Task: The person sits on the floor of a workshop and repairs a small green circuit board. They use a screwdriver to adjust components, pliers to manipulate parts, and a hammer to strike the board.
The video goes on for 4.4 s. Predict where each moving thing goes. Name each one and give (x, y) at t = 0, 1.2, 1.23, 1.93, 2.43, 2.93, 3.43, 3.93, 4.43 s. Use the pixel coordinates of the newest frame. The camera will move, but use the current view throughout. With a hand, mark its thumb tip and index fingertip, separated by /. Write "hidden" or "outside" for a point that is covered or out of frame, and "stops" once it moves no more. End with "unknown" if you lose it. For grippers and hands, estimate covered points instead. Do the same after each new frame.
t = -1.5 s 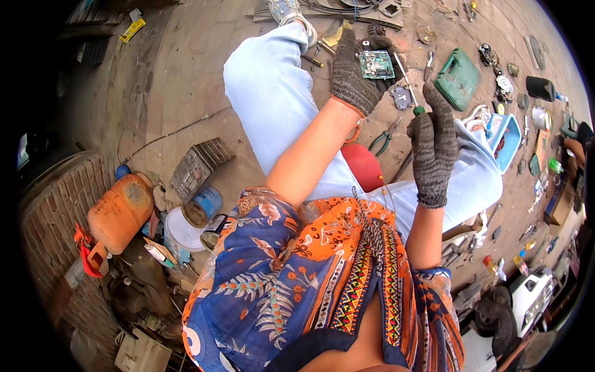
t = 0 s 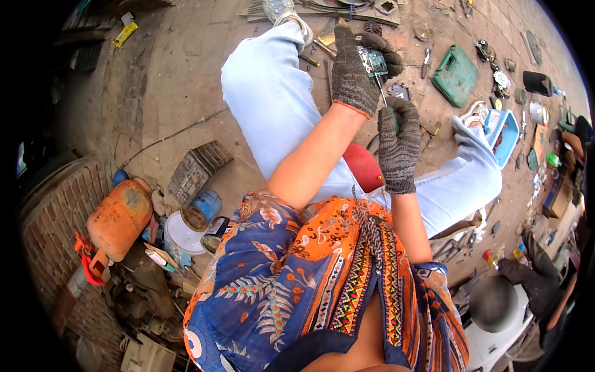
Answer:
small green circuit board: (374, 61) (374, 58) (376, 59) (384, 54) (383, 58) (382, 55) (390, 60) (389, 69) (389, 65)
green-handled screwdriver: (384, 100) (398, 102) (398, 103) (387, 104) (387, 85) (431, 101) (399, 74) (438, 80) (388, 85)
left hand: (330, 28)/(375, 43) (330, 27)/(386, 37) (330, 28)/(387, 37) (325, 28)/(394, 34) (328, 29)/(394, 34) (335, 30)/(400, 37) (374, 44)/(400, 53) (358, 33)/(398, 42) (361, 36)/(397, 57)
right hand: (387, 111)/(383, 108) (403, 123)/(398, 114) (403, 124)/(397, 115) (395, 115)/(379, 123) (386, 113)/(383, 108) (405, 109)/(411, 106) (387, 86)/(395, 73) (411, 92)/(418, 83) (384, 95)/(387, 78)

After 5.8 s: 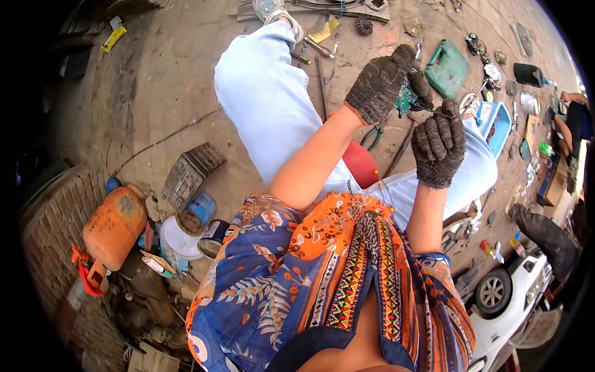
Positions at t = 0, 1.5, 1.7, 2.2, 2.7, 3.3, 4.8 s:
small green circuit board: (405, 98) (399, 88) (395, 83) (387, 72) (397, 88) (387, 78) hidden
green-handled screwdriver: (468, 104) (438, 103) (434, 101) (440, 108) (455, 101) (404, 97) (404, 77)
left hand: (405, 82)/(408, 56) (393, 72)/(399, 49) (390, 71)/(392, 44) (352, 36)/(390, 48) (357, 29)/(399, 64) (383, 61)/(392, 66) (389, 84)/(391, 75)
right hand: (455, 115)/(444, 102) (416, 111)/(408, 114) (406, 111)/(405, 111) (412, 105)/(411, 103) (442, 104)/(418, 79) (389, 90)/(403, 75) (410, 92)/(416, 89)

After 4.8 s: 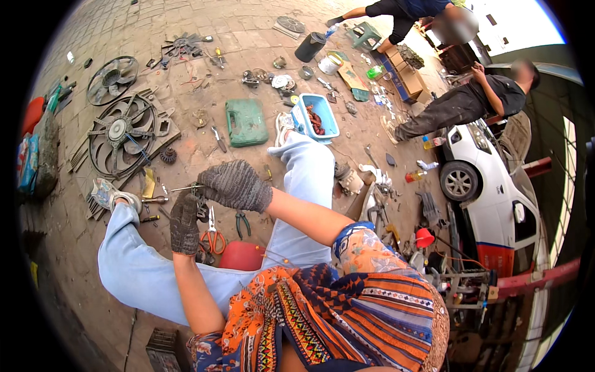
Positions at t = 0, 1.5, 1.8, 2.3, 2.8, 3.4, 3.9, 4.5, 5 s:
green-handled screwdriver: (193, 187) (246, 174) (248, 181) (236, 173) (231, 177) (240, 162) (241, 162) (240, 171) (241, 165)
left hand: (193, 199)/(193, 188) (232, 201)/(217, 176) (230, 196)/(213, 171) (223, 195)/(215, 176) (222, 198)/(214, 171) (220, 192)/(216, 168) (218, 188)/(223, 188) (223, 201)/(216, 174) (237, 205)/(230, 179)
right hand: (204, 192)/(208, 184) (232, 197)/(231, 184) (235, 199)/(235, 171) (226, 188)/(225, 176) (231, 186)/(227, 191) (233, 178)/(235, 170) (233, 177)/(234, 169) (237, 180)/(237, 186) (234, 179)/(234, 171)

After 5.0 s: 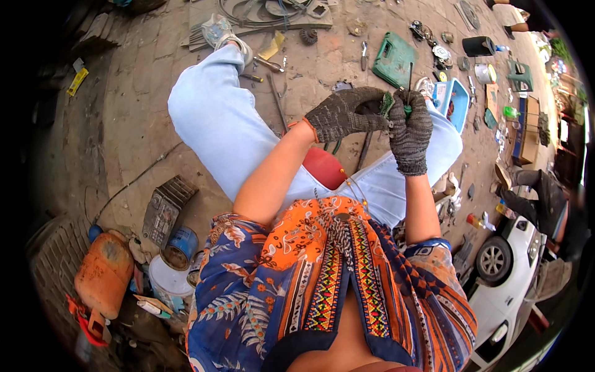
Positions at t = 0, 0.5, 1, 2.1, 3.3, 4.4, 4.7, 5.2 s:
small green circuit board: (387, 104) (385, 97) (386, 97) (386, 99) hidden (325, 110) (329, 102) (338, 118)
green-handled screwdriver: (409, 95) (403, 97) (400, 95) (410, 91) (403, 97) (342, 141) (347, 136) (360, 123)
left hand: (380, 124)/(386, 98) (374, 104)/(381, 81) (382, 120)/(391, 80) (378, 115)/(389, 74) (366, 87)/(369, 79) (314, 71)/(315, 67) (317, 74)/(317, 69) (313, 76)/(314, 70)
right hand: (394, 101)/(397, 95) (391, 104)/(388, 111) (390, 103)/(384, 104) (403, 95)/(405, 109) (393, 105)/(387, 109) (332, 137)/(331, 148) (307, 137)/(320, 134) (331, 137)/(335, 143)

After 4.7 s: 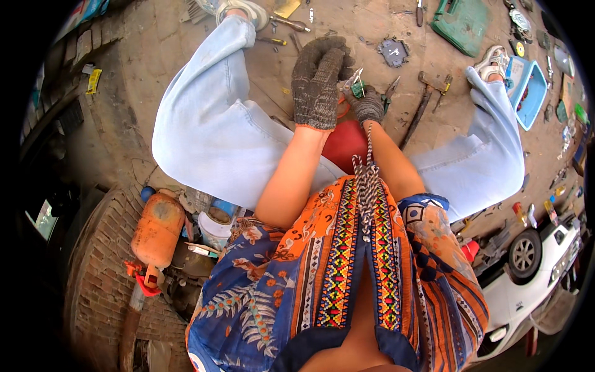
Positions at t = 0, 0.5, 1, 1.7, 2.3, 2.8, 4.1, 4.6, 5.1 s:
small green circuit board: (357, 88) (372, 101) (338, 186) (389, 230) (384, 249) (417, 239) (387, 168) (329, 107) (379, 66)
green-handled screwdriver: (394, 102) (403, 102) (421, 104) (474, 178) (459, 227) (493, 220) (431, 137) (396, 84) (368, 94)
left hand: (337, 54)/(340, 44) (331, 60)/(333, 48) (369, 70)/(371, 52) (401, 118)/(414, 107) (391, 137)/(410, 149) (417, 145)/(438, 142) (423, 130)/(426, 53) (332, 33)/(341, 25) (326, 31)/(353, 27)
right hand: (350, 96)/(366, 91) (380, 94)/(384, 100) (405, 86)/(405, 77) (466, 142)/(443, 127) (451, 179)/(438, 158) (469, 160)/(457, 146) (416, 117)/(402, 109) (376, 93)/(363, 83) (368, 103)/(386, 103)

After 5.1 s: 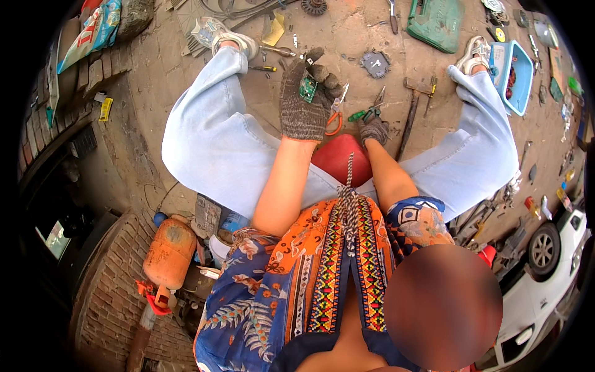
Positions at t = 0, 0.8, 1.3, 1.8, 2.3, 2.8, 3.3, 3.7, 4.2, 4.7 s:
small green circuit board: (308, 88) (292, 109) (275, 113) (278, 111) (277, 104) (275, 112) (278, 115) (289, 107) (299, 116) (298, 124)
green-handled long-nose pliers: (377, 106) (383, 108) (331, 167) (333, 161) (335, 157) (336, 160) (342, 162) (348, 148) (350, 152) (344, 164)
left hand: (297, 61)/(321, 53) (240, 100)/(315, 69) (223, 108)/(298, 67) (225, 102)/(299, 66) (225, 101)/(292, 59) (226, 105)/(303, 71) (227, 105)/(318, 77) (237, 96)/(331, 72) (250, 100)/(350, 93) (251, 107)/(348, 106)
right hand: (360, 121)/(378, 118) (376, 140)/(372, 124) (342, 220)/(323, 207) (337, 218)/(329, 210) (345, 212)/(342, 215) (357, 205)/(335, 205) (362, 207)/(323, 170) (345, 182)/(345, 183) (348, 185)/(350, 188) (353, 191)/(345, 201)

